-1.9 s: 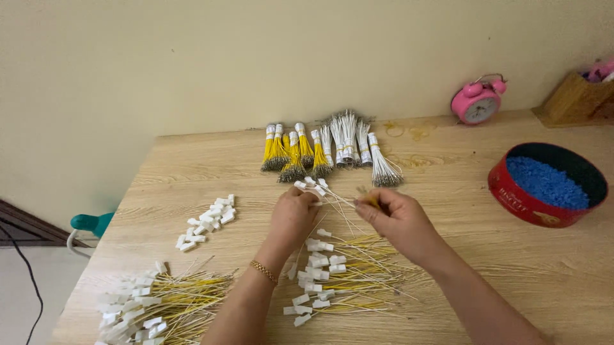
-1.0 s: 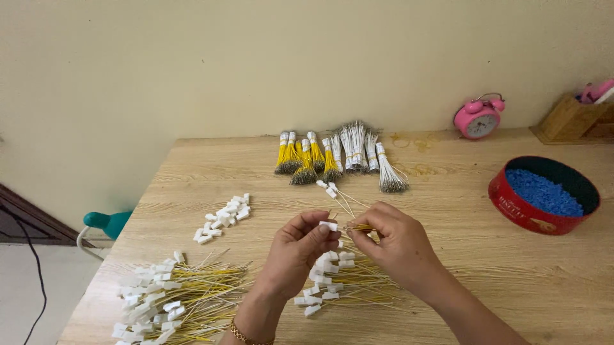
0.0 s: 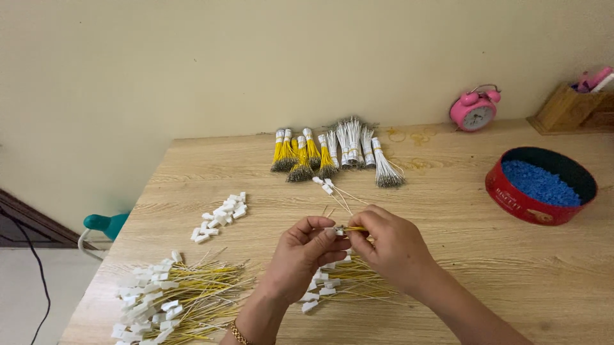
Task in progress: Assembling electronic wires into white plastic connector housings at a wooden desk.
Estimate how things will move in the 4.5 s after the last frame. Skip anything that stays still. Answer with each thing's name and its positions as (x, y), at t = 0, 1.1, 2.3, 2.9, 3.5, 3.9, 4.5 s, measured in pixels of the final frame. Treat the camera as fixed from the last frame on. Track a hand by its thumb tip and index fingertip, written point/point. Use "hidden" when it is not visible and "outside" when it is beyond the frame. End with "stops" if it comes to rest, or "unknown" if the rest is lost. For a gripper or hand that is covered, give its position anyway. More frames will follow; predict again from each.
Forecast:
white connector with wire: hidden hidden (322, 222) (331, 225) (332, 225) (335, 228) hidden
small bunch of yellow wires: (357, 229) (392, 207) (368, 218) (366, 226) (363, 223) (358, 228) (379, 212)
left hand: (329, 231)/(332, 225) (355, 232)/(355, 229) (331, 222)/(337, 212) (328, 223)/(332, 216) (329, 222)/(334, 218) (334, 227)/(338, 222) (330, 223)/(329, 217)
right hand: (352, 236)/(356, 228) (388, 212)/(382, 214) (353, 225)/(353, 226) (355, 232)/(358, 231) (357, 229)/(355, 227) (353, 235)/(355, 229) (375, 206)/(368, 212)

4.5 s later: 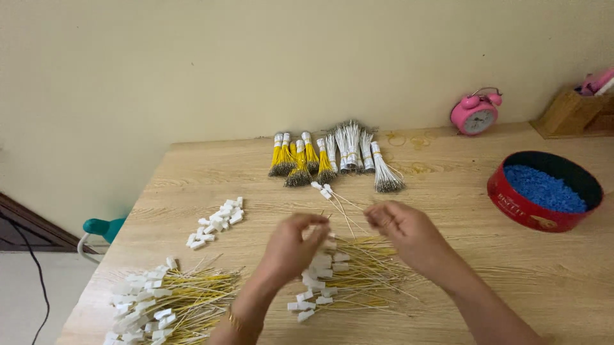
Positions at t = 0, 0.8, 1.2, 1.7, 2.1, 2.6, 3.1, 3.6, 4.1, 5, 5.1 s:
white connector with wire: (317, 185) hidden hidden (325, 231) (322, 232) (325, 233) (329, 239) hidden hidden hidden hidden
white connector with wire: (325, 194) (325, 194) (325, 194) (325, 194) (325, 194) (325, 194) (325, 194) (325, 194) (321, 212) (319, 224) (319, 226)
small bunch of yellow wires: (378, 218) (374, 209) (357, 222) (352, 233) (355, 233) (353, 233) (354, 239) (354, 236) (373, 230) (354, 233) (354, 234)
left hand: (329, 228)/(328, 222) (320, 198)/(317, 196) (304, 210)/(305, 204) (314, 231)/(319, 220) (314, 233)/(318, 222) (319, 233)/(322, 224) (323, 239)/(325, 230) (310, 209)/(312, 199) (324, 215)/(324, 208) (330, 237)/(332, 234) (331, 238)/(333, 233)
right hand: (374, 212)/(367, 218) (363, 213)/(361, 213) (342, 228)/(339, 228) (340, 240)/(343, 233) (341, 238)/(344, 234) (349, 236)/(345, 229) (345, 243)/(348, 240) (347, 242)/(348, 247) (365, 234)/(370, 231) (342, 240)/(343, 234) (342, 239)/(343, 236)

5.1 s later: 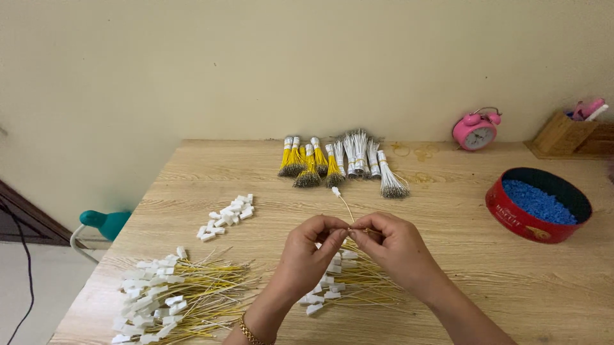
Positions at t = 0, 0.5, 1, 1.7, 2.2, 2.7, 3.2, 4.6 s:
white connector with wire: (334, 219) (336, 224) (343, 229) (345, 231) (357, 227) (357, 227) (357, 227) hidden
white connector with wire: (336, 192) (336, 192) (336, 192) (336, 192) (336, 192) (331, 205) (326, 221) (336, 230)
small bunch of yellow wires: (365, 231) (375, 228) (372, 232) (370, 233) (383, 219) (396, 217) (361, 223) (367, 234)
left hand: (343, 234)/(344, 230) (333, 228)/(337, 218) (338, 232)/(342, 223) (341, 234)/(347, 227) (333, 213)/(335, 200) (331, 200)/(331, 196) (325, 226)/(328, 215) (327, 232)/(334, 222)
right hand: (353, 235)/(353, 233) (361, 231)/(360, 229) (358, 234)/(359, 231) (358, 235)/(362, 234) (382, 218)/(373, 217) (387, 219)/(386, 218) (351, 225)/(352, 220) (359, 235)/(364, 232)

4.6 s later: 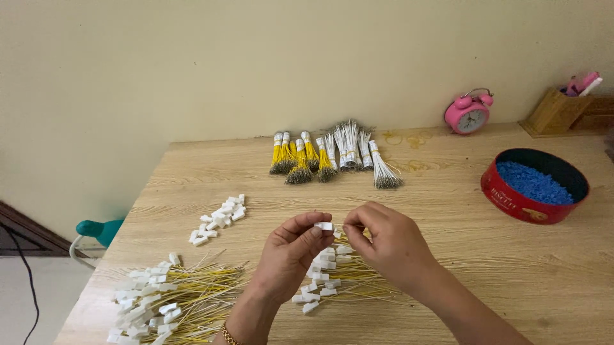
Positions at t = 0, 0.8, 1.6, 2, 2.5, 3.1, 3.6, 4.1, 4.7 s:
white connector with wire: (324, 226) (334, 228) (351, 223) (339, 220) (324, 217) (350, 229) hidden hidden hidden
small pile of wired connectors: (343, 274) (343, 274) (343, 274) (343, 274) (343, 274) (343, 274) (351, 276) (335, 264) (335, 252)
left hand: (316, 229)/(322, 217) (326, 231)/(333, 222) (305, 263)/(292, 263) (304, 267)/(296, 263) (287, 246)/(280, 248) (341, 258)/(338, 247) (327, 229)/(321, 209) (300, 275)/(295, 249) (321, 314)/(307, 264)
right hand: (347, 230)/(352, 226) (345, 231)/(353, 228) (358, 225)/(361, 215) (346, 225)/(349, 217) (349, 219)/(354, 219) (365, 225)/(369, 225) (336, 237)/(340, 224) (347, 280)/(343, 238) (366, 250)/(342, 224)

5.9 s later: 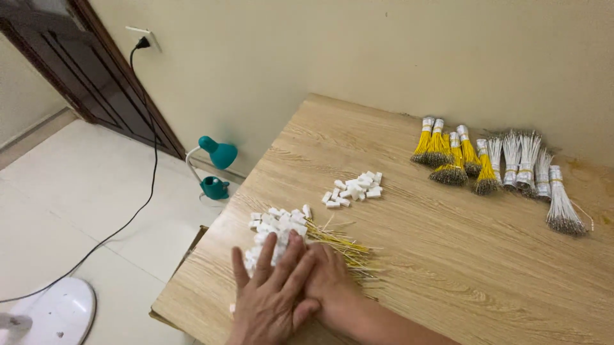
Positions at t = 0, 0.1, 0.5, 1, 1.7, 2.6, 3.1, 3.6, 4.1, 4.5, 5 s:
small pile of wired connectors: (312, 255) (312, 251) (324, 183) stops
loose white connector housings: (353, 190) (353, 190) (367, 182) (402, 206) (443, 260) stops
bundle of white wires: (561, 203) (561, 203) (561, 203) (561, 203) (561, 203) (547, 192) (540, 218) (521, 274) (536, 284) (534, 280) (540, 267)
white paper wrapper: (555, 175) (555, 175) (555, 175) (555, 175) (555, 175) (545, 177) (546, 179) (544, 242) (549, 246) (551, 250) (562, 252)
yellow rubber band: hidden hidden hidden hidden hidden (545, 183) (542, 189) (531, 249) (545, 256) (544, 259) (540, 258)
left hand: (324, 304)/(309, 249) (325, 312)/(313, 248) (326, 307)/(320, 256) (306, 277)/(309, 237) (307, 219)/(316, 187) (326, 212)/(335, 177) (494, 246)/(482, 216) (519, 262)/(528, 259) (539, 270)/(544, 240) (543, 273)/(548, 248) (534, 268)/(542, 241)
right hand: (290, 273)/(293, 231) (302, 278)/(299, 247) (314, 206)/(317, 197) (369, 214)/(367, 205) (380, 175)/(381, 171) (525, 200)/(547, 196) (529, 227)/(520, 222) (567, 268)/(567, 263) (566, 278)/(567, 268) (574, 291)/(586, 295) (561, 284)/(550, 279)

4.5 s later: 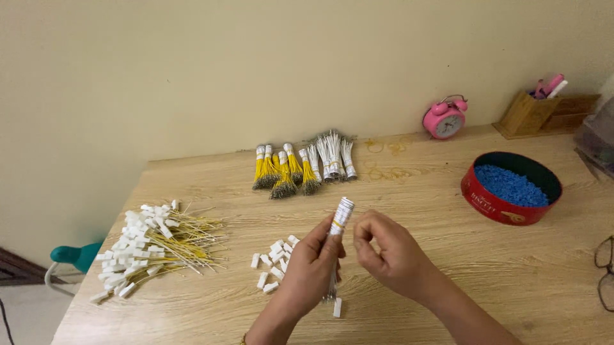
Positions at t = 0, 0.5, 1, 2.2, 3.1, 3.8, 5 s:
bundle of white wires: (334, 245) (332, 233) (336, 234) (347, 241) (357, 243) (351, 255) (400, 270)
white paper wrapper: (342, 216) (346, 214) (348, 211) (360, 226) (358, 211) (356, 217) (537, 211)
yellow rubber band: (339, 225) (340, 225) (343, 223) (371, 192) hidden hidden hidden
left hand: (341, 237)/(346, 214) (338, 235)/(335, 212) (341, 235)/(345, 214) (349, 247)/(352, 225) (365, 248)/(346, 205) (346, 247)/(366, 259) (395, 287)/(390, 294)
right hand: (359, 240)/(365, 240) (356, 238)/(355, 237) (352, 242)/(352, 232) (372, 189)/(370, 193) (359, 218)/(354, 201) (373, 202)/(354, 205) (561, 204)/(555, 194)

